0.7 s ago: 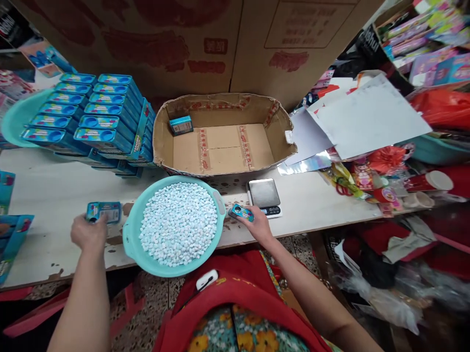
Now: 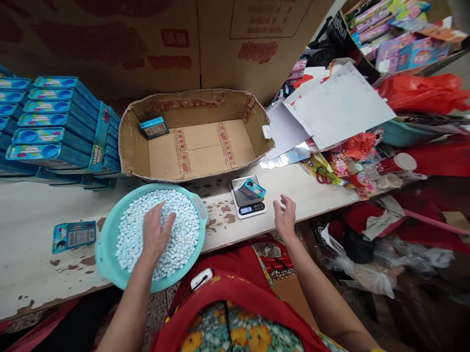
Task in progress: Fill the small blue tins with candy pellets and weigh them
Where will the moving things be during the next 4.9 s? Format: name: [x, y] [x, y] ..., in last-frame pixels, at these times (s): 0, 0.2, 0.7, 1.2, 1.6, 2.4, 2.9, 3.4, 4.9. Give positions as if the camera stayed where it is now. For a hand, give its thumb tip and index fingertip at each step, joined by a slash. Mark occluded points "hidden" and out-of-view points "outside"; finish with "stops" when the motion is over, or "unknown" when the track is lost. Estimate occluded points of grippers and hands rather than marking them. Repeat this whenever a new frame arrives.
small blue candy tin: [252, 190] [252, 190] [252, 190] [250, 184] [193, 207] [42, 257] [61, 264] [56, 270] hidden
small blue candy tin: [154, 128] [154, 128] [154, 128] [154, 128] [154, 128] [154, 128] [157, 141] [187, 169] [189, 221]
left hand: [171, 212]/[165, 201] [188, 212]/[180, 201] [158, 204]/[155, 203] [151, 207]/[150, 206] [161, 209]/[167, 207] [25, 270]/[3, 254] [47, 269]/[49, 269] [45, 277]/[52, 277] unknown
right hand: [276, 201]/[281, 194] [284, 207]/[287, 202] [280, 206]/[282, 202] [244, 190]/[251, 183] [187, 216]/[190, 202] [148, 140]/[146, 125] [152, 140]/[149, 134] [174, 172]/[175, 172] [176, 242]/[181, 223]

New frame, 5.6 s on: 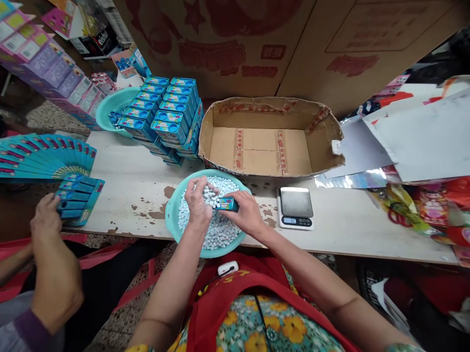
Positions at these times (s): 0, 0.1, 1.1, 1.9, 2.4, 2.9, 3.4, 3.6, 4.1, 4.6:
small blue candy tin: [225, 203] [226, 204] [226, 202] [229, 201] [244, 204] [223, 210] [224, 206] [225, 206] [223, 206] [228, 202]
left hand: [207, 178]/[204, 184] [207, 177]/[205, 184] [210, 174]/[213, 183] [196, 175]/[204, 176] [223, 198]/[221, 199] [199, 184]/[202, 192] [200, 177]/[203, 186] [204, 177]/[206, 186] [203, 174]/[206, 185] [211, 171]/[213, 183]
right hand: [218, 214]/[222, 200] [219, 212]/[223, 199] [221, 208]/[225, 195] [227, 209]/[232, 196] [243, 212]/[248, 199] [220, 214]/[223, 204] [219, 213]/[223, 199] [219, 210]/[224, 197] [221, 210]/[223, 198] [227, 209]/[230, 195]

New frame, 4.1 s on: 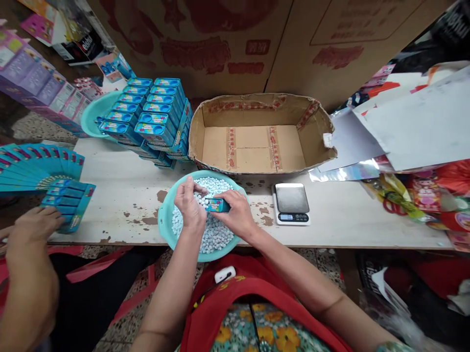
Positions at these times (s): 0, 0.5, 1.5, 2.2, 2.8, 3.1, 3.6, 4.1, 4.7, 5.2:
small blue candy tin: [215, 205] [220, 201] [307, 191] [307, 194] [307, 194] [307, 191] [245, 194] [240, 196] [301, 193] [304, 194]
left hand: [189, 175]/[194, 186] [196, 171]/[201, 183] [225, 186]/[219, 183] [209, 183]/[211, 187] [217, 194]/[213, 194] [227, 189]/[223, 189] [220, 181]/[229, 182] [222, 184]/[226, 184] [219, 184]/[223, 186] [218, 188]/[221, 187]
right hand: [212, 210]/[213, 197] [218, 208]/[221, 194] [312, 194]/[320, 187] [342, 216]/[341, 214] [331, 201]/[328, 198] [305, 192]/[313, 186] [242, 198]/[244, 189] [241, 201]/[242, 192] [300, 195]/[306, 188] [343, 208]/[341, 206]

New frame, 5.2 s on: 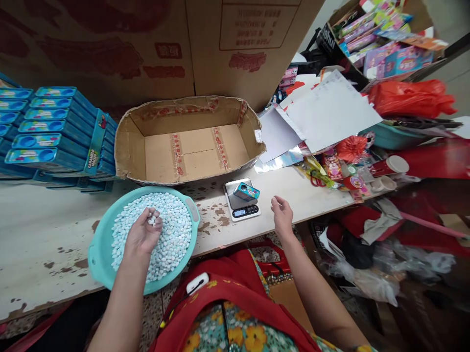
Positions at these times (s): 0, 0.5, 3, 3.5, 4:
stool with brown cushion: [288, 297] [288, 297] [307, 331] [323, 315] [346, 292]
left hand: [153, 211]/[155, 209] [165, 216]/[163, 206] outside [204, 347]/[200, 334] [151, 205]/[132, 196]
right hand: [274, 200]/[275, 197] [280, 211]/[280, 210] outside unknown

